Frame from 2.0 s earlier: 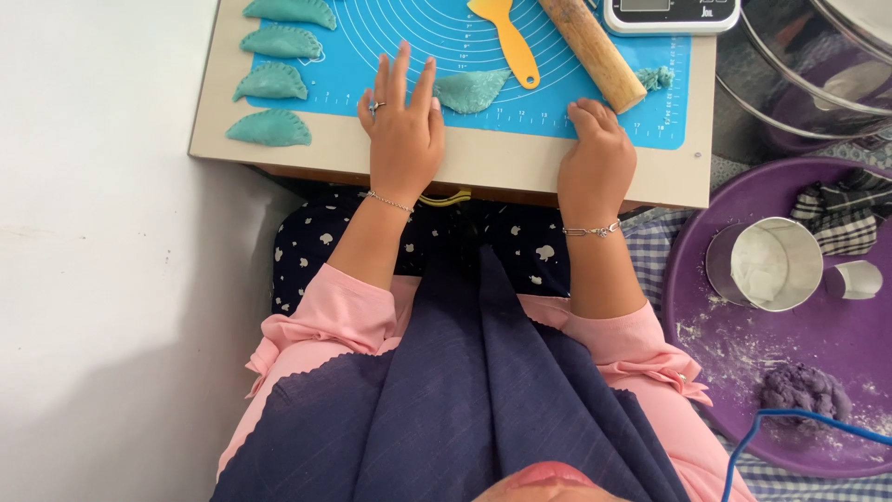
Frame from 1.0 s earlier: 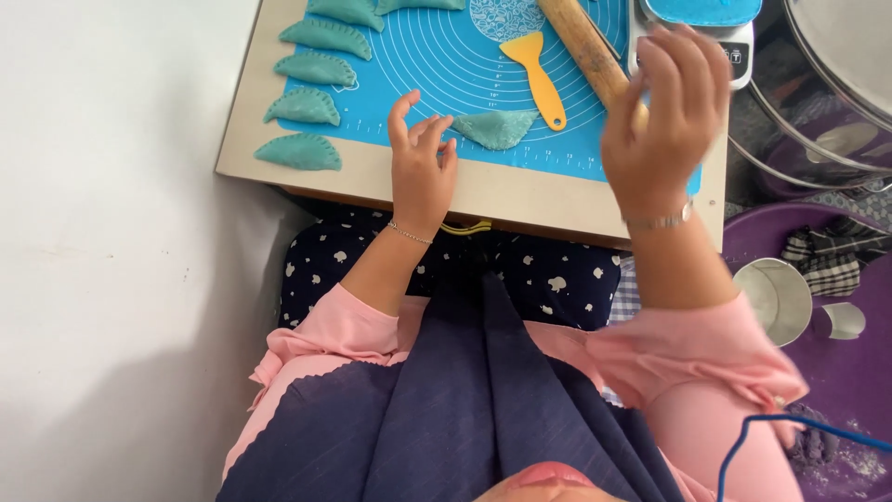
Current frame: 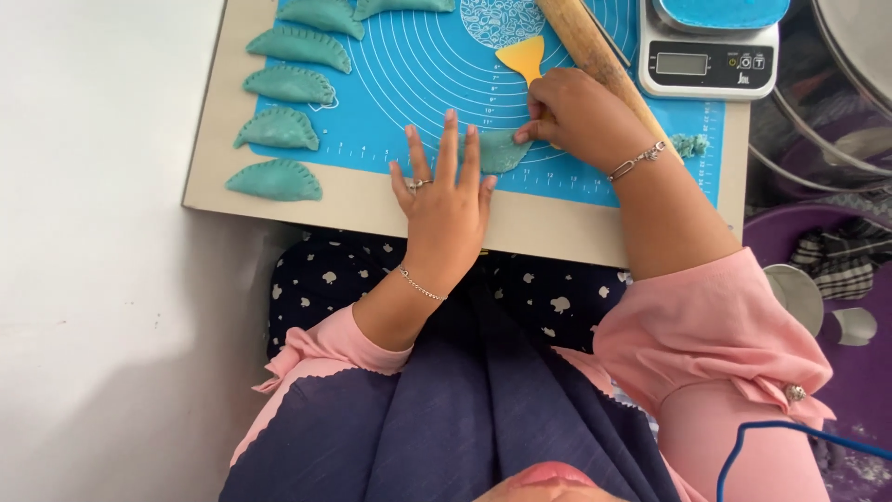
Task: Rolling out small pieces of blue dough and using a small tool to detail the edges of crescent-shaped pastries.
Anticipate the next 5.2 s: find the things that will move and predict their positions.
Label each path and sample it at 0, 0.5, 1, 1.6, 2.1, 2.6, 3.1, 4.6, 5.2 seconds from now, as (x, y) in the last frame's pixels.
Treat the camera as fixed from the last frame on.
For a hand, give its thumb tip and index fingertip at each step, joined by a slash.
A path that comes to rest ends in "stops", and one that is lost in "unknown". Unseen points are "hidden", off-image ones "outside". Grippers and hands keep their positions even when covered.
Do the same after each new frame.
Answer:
left hand: (490, 180)/(471, 133) (512, 194)/(506, 142) (514, 195)/(470, 140) (500, 182)/(431, 141) (513, 188)/(439, 132) (512, 187)/(467, 140) (509, 187)/(464, 136) (514, 193)/(502, 154) (511, 193)/(502, 154)
right hand: (515, 138)/(539, 125) (533, 122)/(544, 116) (521, 140)/(540, 123) (542, 104)/(546, 115) (545, 98)/(545, 113) (518, 140)/(540, 128) (518, 142)/(542, 123) (527, 139)/(549, 125) (526, 136)/(549, 126)

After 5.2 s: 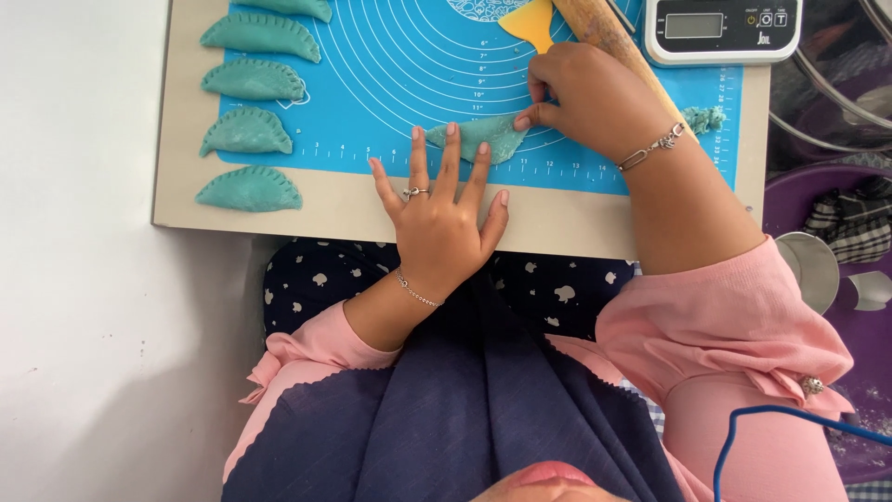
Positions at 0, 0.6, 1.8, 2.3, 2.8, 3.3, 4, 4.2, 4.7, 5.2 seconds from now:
thin toothpick-like tool: hidden (542, 61) (540, 58) (541, 65) (544, 52) (541, 63) (538, 78) stops
left hand: (503, 190)/(490, 147) (517, 197)/(483, 142) (522, 200)/(509, 134) (542, 188)/(534, 117) (536, 189)/(529, 114) (535, 188)/(529, 117) (532, 186)/(526, 118) (530, 185)/(524, 117) (549, 174)/(536, 104) (553, 180)/(543, 106)
right hand: (517, 119)/(542, 106) (536, 62)/(537, 70) (532, 61)/(534, 70) (530, 69)/(536, 74) (533, 61)/(536, 63) (535, 64)/(531, 77) (536, 78)/(533, 88) (532, 87)/(534, 96) (533, 78)/(531, 87) (532, 76)/(531, 85)

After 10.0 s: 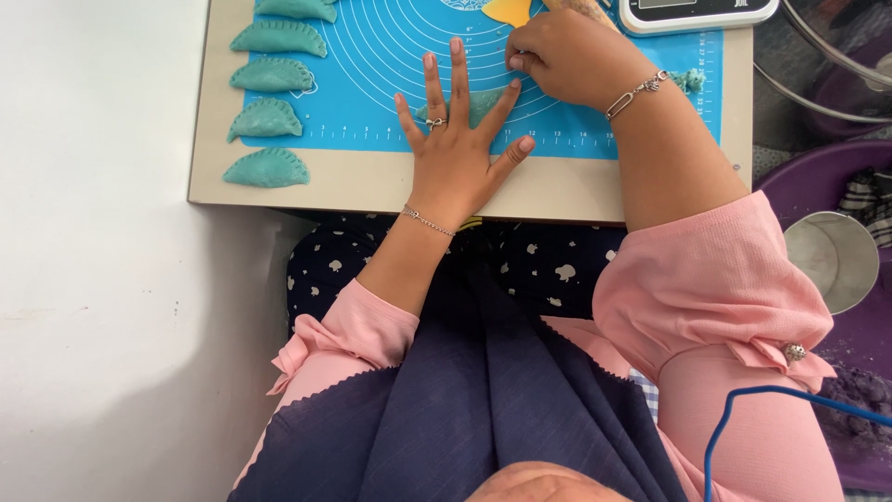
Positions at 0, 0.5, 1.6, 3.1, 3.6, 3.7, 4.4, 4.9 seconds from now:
right hand: (514, 53)/(518, 63) (513, 54)/(516, 64) (515, 54)/(517, 65) (510, 80)/(523, 75) (519, 58)/(524, 67) stops

